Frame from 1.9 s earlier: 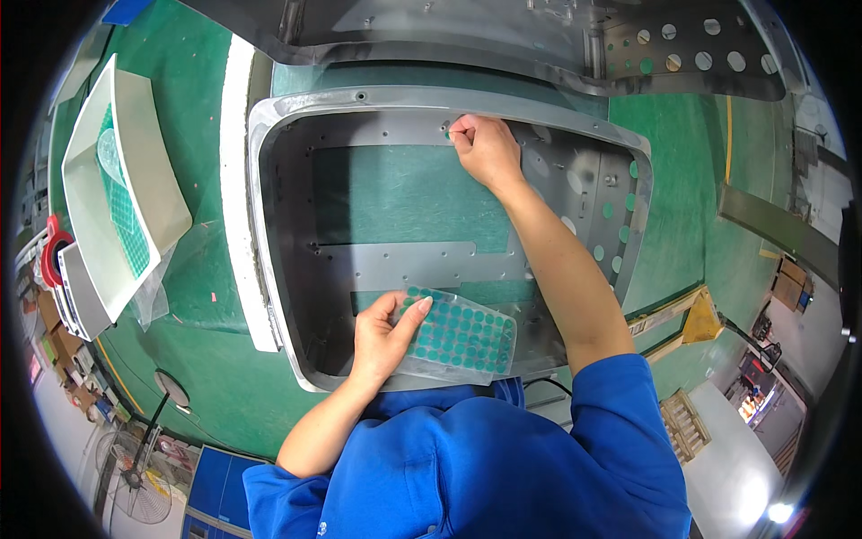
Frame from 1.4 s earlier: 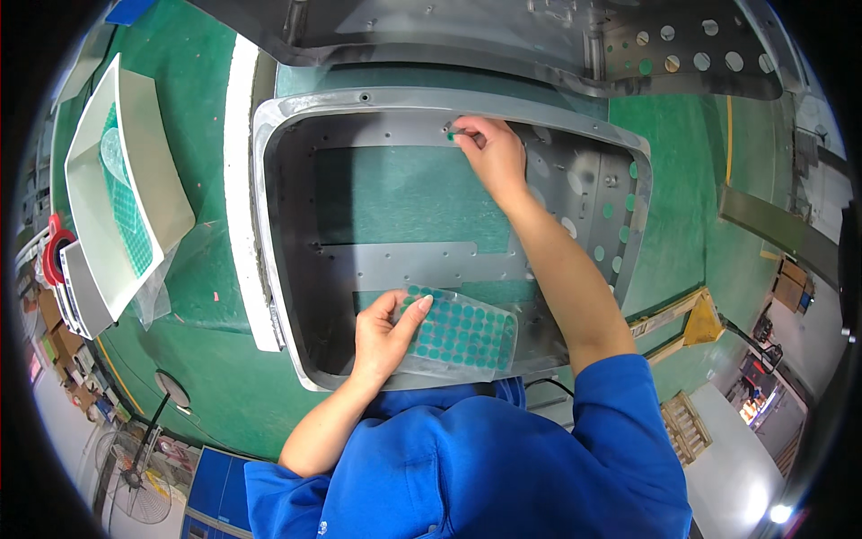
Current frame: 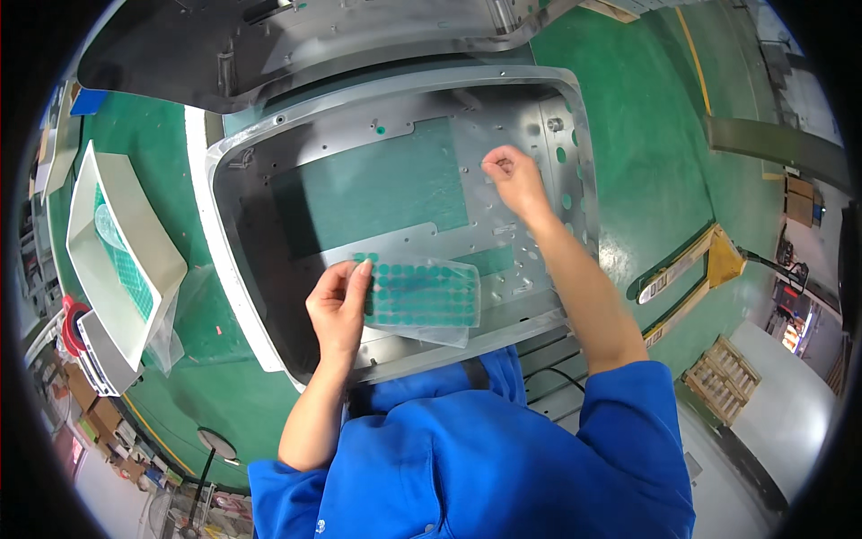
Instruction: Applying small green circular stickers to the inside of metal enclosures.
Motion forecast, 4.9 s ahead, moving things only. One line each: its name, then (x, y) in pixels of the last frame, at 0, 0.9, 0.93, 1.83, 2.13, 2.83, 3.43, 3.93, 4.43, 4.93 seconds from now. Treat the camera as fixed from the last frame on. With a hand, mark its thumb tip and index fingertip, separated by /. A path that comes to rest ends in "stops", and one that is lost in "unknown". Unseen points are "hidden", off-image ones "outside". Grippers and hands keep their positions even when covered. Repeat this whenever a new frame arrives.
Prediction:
clear sheet of green dot stickers: (418, 295) (420, 294) (421, 294) (409, 285) (412, 312) (400, 456) (422, 401) (424, 393) stops
small round green sticker: hidden hidden hidden hidden hidden (364, 418) (419, 234) (414, 226) stops
left hand: (366, 266)/(367, 269) (365, 266)/(367, 271) (365, 266)/(367, 271) (347, 266)/(350, 267) (341, 301)/(344, 305) (359, 435)/(356, 431) (378, 383)/(376, 380) (379, 376)/(375, 374) (379, 375)/(374, 372) (366, 376)/(364, 373)
right hand: (485, 166)/(484, 165) (485, 168)/(486, 166) (485, 168)/(486, 166) (482, 168)/(487, 157) (481, 156)/(487, 143) (370, 436)/(362, 428) (420, 237)/(420, 232) (419, 229)/(418, 225) (419, 228)/(418, 225) (416, 223)/(416, 211)

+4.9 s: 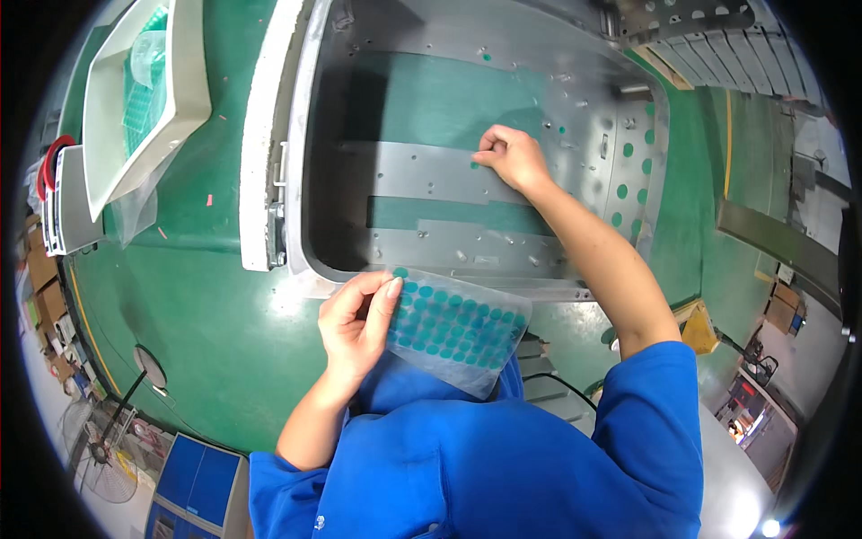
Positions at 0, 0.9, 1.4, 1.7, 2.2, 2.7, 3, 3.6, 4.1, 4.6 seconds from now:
clear sheet of green dot stickers: (455, 323) (465, 327) (438, 326) (444, 322) (445, 325) (443, 324) (443, 322) (394, 318) (405, 326) (410, 327)
small round green sticker: hidden (437, 268) (481, 195) stops
left hand: (396, 287)/(393, 283) (399, 269)/(404, 271) (380, 279)/(380, 278) (385, 276)/(385, 276) (385, 275)/(385, 273) (387, 277)/(386, 274) (380, 276)/(380, 275) (371, 311)/(360, 303) (379, 323)/(366, 324) (391, 322)/(381, 318)
right hand: (482, 160)/(486, 150) (445, 268)/(450, 264) (489, 194)/(489, 192) (494, 194)/(492, 194) (493, 194)/(491, 194) (489, 195)/(491, 190) (487, 179)/(492, 166) (426, 304)/(421, 289) (432, 307)/(424, 295) (436, 302)/(435, 295)

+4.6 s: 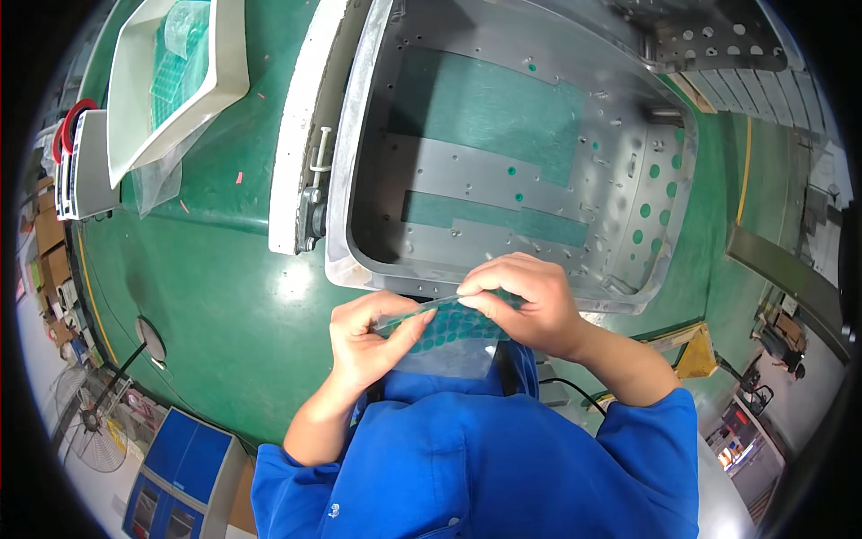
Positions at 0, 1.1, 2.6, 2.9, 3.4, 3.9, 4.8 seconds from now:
clear sheet of green dot stickers: (446, 322) (434, 323) (446, 346) (448, 346) (454, 346) (459, 344) (413, 300)
small round green sticker: (461, 296) (454, 291) (460, 232) (458, 232) (456, 232) (456, 232) hidden
left hand: (426, 315)/(418, 311) (421, 314)/(411, 313) (423, 346)/(412, 342) (425, 345)/(412, 343) (429, 348)/(418, 342) (434, 346)/(423, 342) (377, 305)/(367, 303)
right hand: (473, 299)/(474, 293) (469, 303)/(468, 291) (474, 229)/(474, 229) (468, 233)/(468, 232) (465, 230)/(465, 228) (465, 231)/(465, 229) (457, 235)/(448, 217)

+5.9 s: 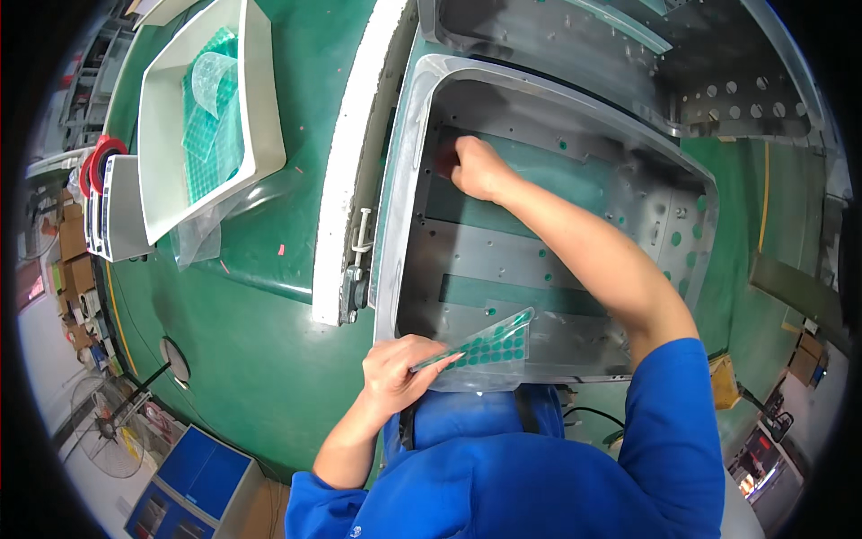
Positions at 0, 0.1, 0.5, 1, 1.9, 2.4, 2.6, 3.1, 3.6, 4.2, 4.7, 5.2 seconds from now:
gray metal enclosure: (536, 232) (536, 232) (536, 232) (536, 232) (536, 232) (536, 232) (536, 232) (536, 232) (536, 232) (536, 232) (579, 284) (642, 225)
clear sheet of green dot stickers: (481, 346) (480, 343) (483, 344) (484, 345) hidden hidden (485, 340) (485, 338) (485, 339) (432, 365) (354, 393) (431, 175)
right hand: (450, 167)/(446, 162) (449, 166)/(444, 162) (437, 169)/(433, 165) (437, 167)/(435, 168) (433, 166)/(433, 165) (433, 166)/(435, 167) (432, 166)/(436, 168) (435, 168)/(433, 162) (455, 197)/(428, 177) (523, 250)/(520, 223) (564, 406)/(581, 397) (744, 316)/(727, 283)

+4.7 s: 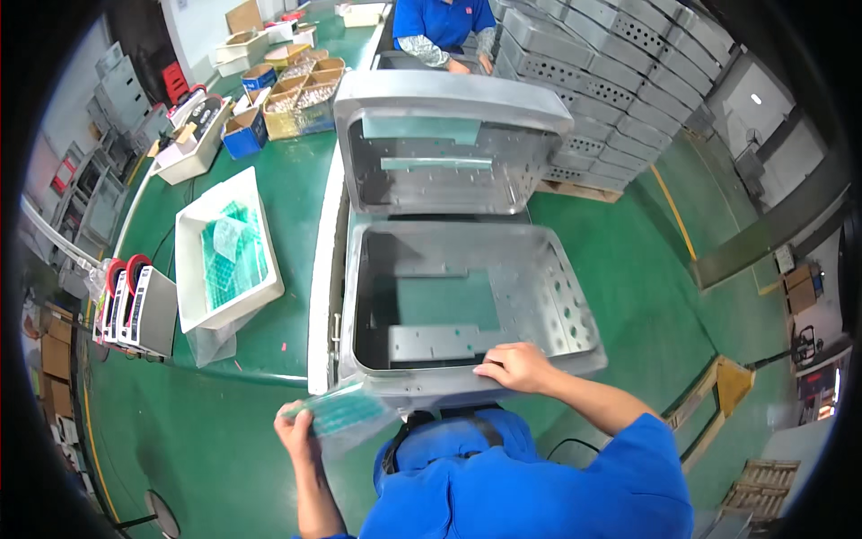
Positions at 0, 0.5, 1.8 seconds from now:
gray metal enclosure: (465, 310) (476, 257) (432, 264)
clear sheet of green dot stickers: (339, 410) (359, 259) (415, 280)
left hand: (306, 409)/(302, 407) (314, 249)/(314, 251) (398, 278)/(389, 282)
right hand: (480, 369)/(497, 368) (594, 264)/(575, 260) (430, 260)/(428, 257)

